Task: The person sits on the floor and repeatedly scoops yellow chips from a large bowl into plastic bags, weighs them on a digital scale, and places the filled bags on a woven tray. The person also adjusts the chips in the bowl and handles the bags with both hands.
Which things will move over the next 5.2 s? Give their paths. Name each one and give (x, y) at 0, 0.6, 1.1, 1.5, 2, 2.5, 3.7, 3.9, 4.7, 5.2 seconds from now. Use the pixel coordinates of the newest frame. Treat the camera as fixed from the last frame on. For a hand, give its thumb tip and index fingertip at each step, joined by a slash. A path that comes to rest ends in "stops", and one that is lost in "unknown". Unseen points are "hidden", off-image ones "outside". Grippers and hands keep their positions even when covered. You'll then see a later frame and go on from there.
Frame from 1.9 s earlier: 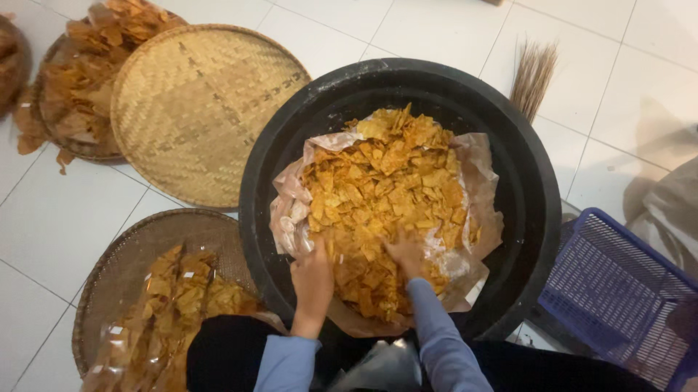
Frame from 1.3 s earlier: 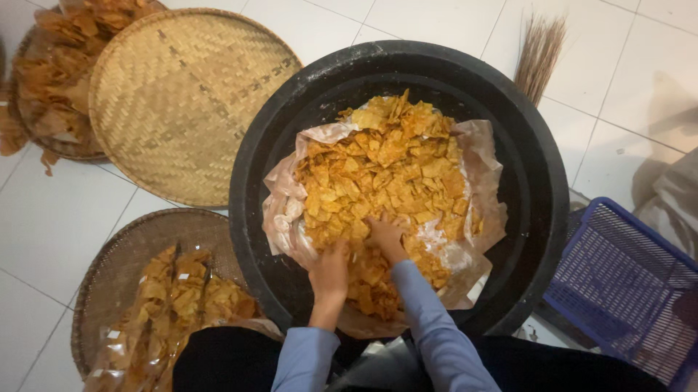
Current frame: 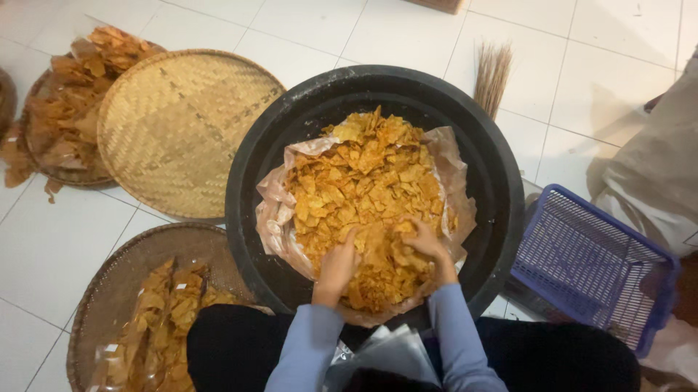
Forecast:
clear plastic bag filled with chips: (371, 240) (360, 227) (353, 228) (357, 229) (359, 227) (361, 227) (355, 240) (359, 245) (367, 240) (358, 235)
left hand: (356, 254)/(354, 227) (348, 245)/(340, 220) (347, 241)/(335, 223) (347, 244)/(337, 219) (347, 242)/(340, 223) (347, 243)/(342, 223) (345, 244)/(343, 241) (347, 245)/(347, 241) (355, 255)/(356, 249) (356, 258)/(355, 251)
right hand: (401, 240)/(398, 223) (357, 244)/(364, 225) (371, 241)/(364, 233) (371, 236)/(370, 223) (374, 234)/(374, 224) (381, 218)/(389, 197) (369, 268)/(367, 241) (374, 267)/(367, 244) (374, 228)/(386, 211) (361, 239)/(376, 231)

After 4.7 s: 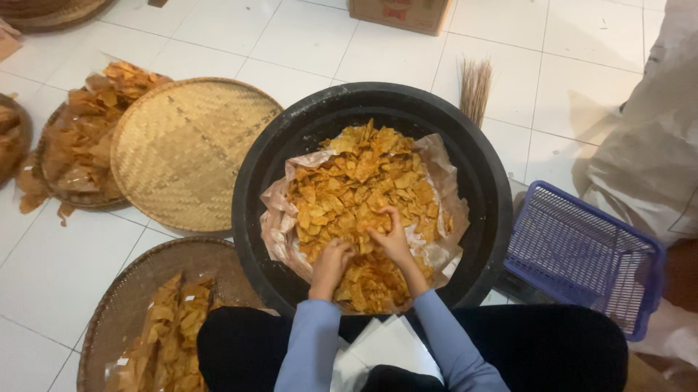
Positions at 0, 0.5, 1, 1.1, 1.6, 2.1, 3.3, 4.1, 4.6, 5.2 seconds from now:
clear plastic bag filled with chips: (361, 240) (353, 235) (358, 235) (359, 234) (344, 234) (355, 236) (398, 263) (438, 292) (569, 246) (592, 259)
left hand: (351, 254)/(351, 248) (352, 257)/(351, 250) (352, 250)/(351, 245) (347, 246)/(348, 240) (333, 237)/(332, 232) (342, 244)/(342, 238) (386, 265)/(386, 258) (431, 315)/(434, 310) (426, 303)/(435, 288) (434, 310)/(445, 299)
right hand: (367, 228)/(378, 212) (356, 239)/(369, 231) (377, 222)/(376, 215) (391, 214)/(391, 211) (357, 272)/(359, 249) (380, 246)/(379, 240) (417, 258)/(411, 240) (449, 286)/(453, 281) (626, 265)/(615, 261) (616, 265)/(621, 270)

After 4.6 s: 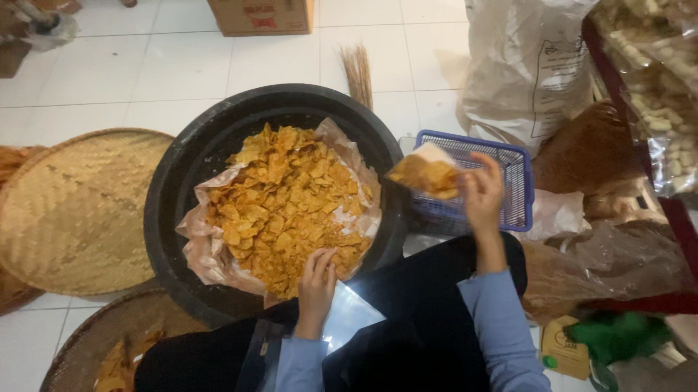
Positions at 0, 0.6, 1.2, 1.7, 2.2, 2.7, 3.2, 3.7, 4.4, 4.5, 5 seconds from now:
clear plastic bag filled with chips: (426, 175) (477, 183) (468, 198) (470, 198) (469, 199) (476, 192) (354, 233) (350, 246) (173, 272) (128, 297) (57, 381)
stack of clear plastic bags: (265, 357) (265, 357) (265, 357) (265, 357) (265, 357) (265, 357) (265, 357) (265, 357) (265, 357) (265, 357) outside
left hand: (333, 265)/(334, 249) (344, 270)/(348, 256) (348, 271)/(351, 254) (350, 268)/(352, 252) (350, 269)/(352, 254) (351, 270)/(353, 255) (366, 270)/(350, 263) (345, 264)/(339, 262) (156, 317)/(156, 328) (80, 381)/(97, 377) outside
right hand: (467, 175)/(461, 176) (493, 182)/(500, 185) (486, 194)/(495, 194) (504, 188)/(508, 189) (498, 195)/(506, 193) (491, 175)/(496, 175) (392, 222)/(384, 215) (360, 244)/(360, 239) (282, 335)/(277, 328) (280, 333)/(276, 327) (280, 349)/(266, 347)

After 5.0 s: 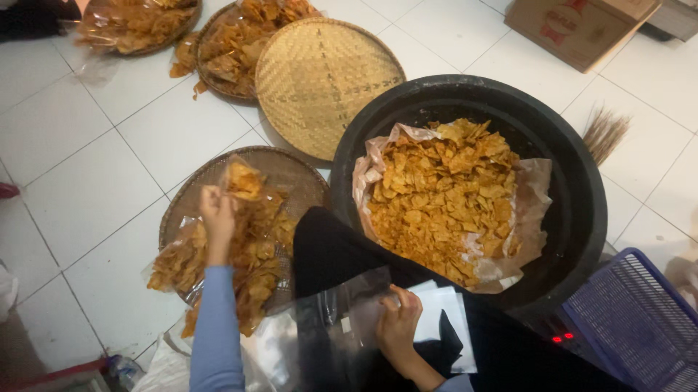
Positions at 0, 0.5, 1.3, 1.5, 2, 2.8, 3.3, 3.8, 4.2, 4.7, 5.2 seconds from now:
clear plastic bag filled with chips: (242, 183) (266, 218) stops
empty clear plastic bag: (344, 305) (354, 300) (339, 305) (305, 253) (470, 257) (492, 280) (489, 274) (488, 272) (487, 273) (486, 272) (482, 277)
stack of clear plastic bags: (333, 321) (347, 317) (341, 344) (353, 342) (402, 317) stops
left hand: (226, 192)/(223, 195) (262, 223)/(254, 223) (284, 309)/(291, 311) (245, 279)/(251, 276) (501, 310)/(504, 293) (490, 320)/(481, 314) (489, 317)/(480, 314) (485, 311)/(482, 310) (486, 314)/(481, 312) (487, 312)/(481, 310) (487, 322)/(480, 308)
right hand: (388, 309)/(385, 298) (387, 306)/(385, 293) (390, 309)/(388, 299) (395, 305)/(395, 297) (526, 292)/(544, 289) (526, 290)/(540, 283) (521, 289)/(532, 283) (518, 287)/(529, 280) (517, 288)/(527, 281) (516, 286)/(522, 279) (516, 284)/(518, 278)

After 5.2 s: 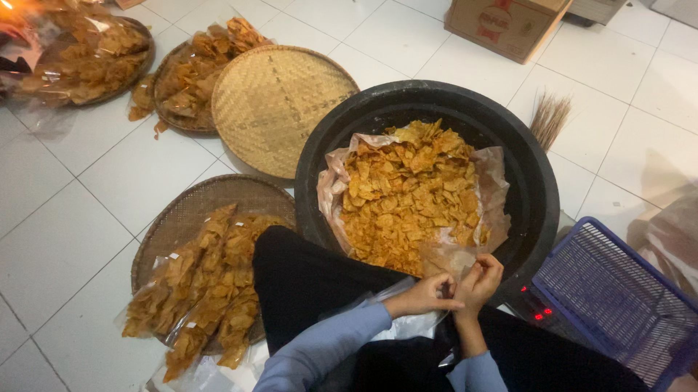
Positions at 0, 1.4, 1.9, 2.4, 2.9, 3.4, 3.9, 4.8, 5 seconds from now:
empty clear plastic bag: (448, 264) (445, 260) (447, 247) (449, 252) (438, 253) (423, 253) stops
left hand: (459, 306)/(453, 294) (432, 260)/(437, 250) (441, 271)/(447, 262) (436, 267)/(441, 262) (416, 256)/(429, 242) (415, 256)/(427, 249) (458, 302)/(455, 269) (458, 319)/(462, 314) (465, 309)/(456, 303)
right hand: (478, 264)/(479, 258) (447, 259)/(450, 258) (447, 262)/(444, 268) (442, 263)/(439, 269) (443, 266)/(443, 269) (429, 272)/(431, 265) (411, 259)/(417, 241) (410, 256)/(419, 233) (410, 257)/(418, 235)

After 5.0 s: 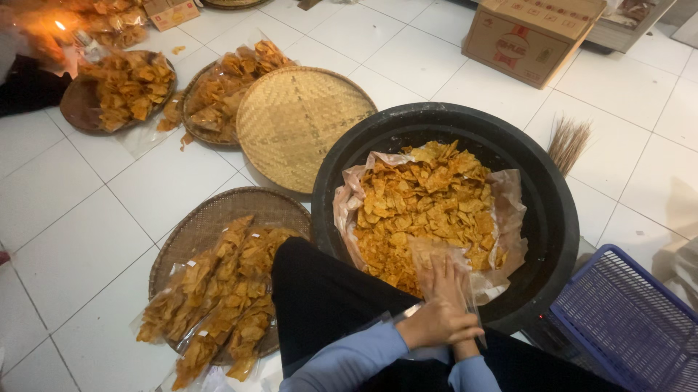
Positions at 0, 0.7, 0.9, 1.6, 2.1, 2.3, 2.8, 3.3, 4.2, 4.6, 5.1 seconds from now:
empty clear plastic bag: (441, 272) (440, 273) (441, 274) (423, 237) (376, 176) (364, 175) (355, 167) (356, 168) (362, 168) stops
left hand: (483, 334)/(474, 327) (470, 316)/(479, 302) (474, 342)/(481, 315) (427, 262)/(423, 260) (370, 163)/(376, 160) (355, 163)/(361, 158) (339, 164)/(343, 160) (344, 168)/(348, 162) (351, 174)/(359, 163) (354, 177)/(361, 167) (357, 178)/(363, 168)
right hand: (426, 277)/(435, 254) (424, 282)/(434, 259) (426, 282)/(433, 258) (423, 286)/(425, 263) (408, 255)/(408, 244) (387, 242)/(388, 232) (362, 198)/(363, 182) (363, 185)/(366, 178) (370, 232)/(368, 217) (365, 223)/(366, 214) (375, 251)/(374, 247)

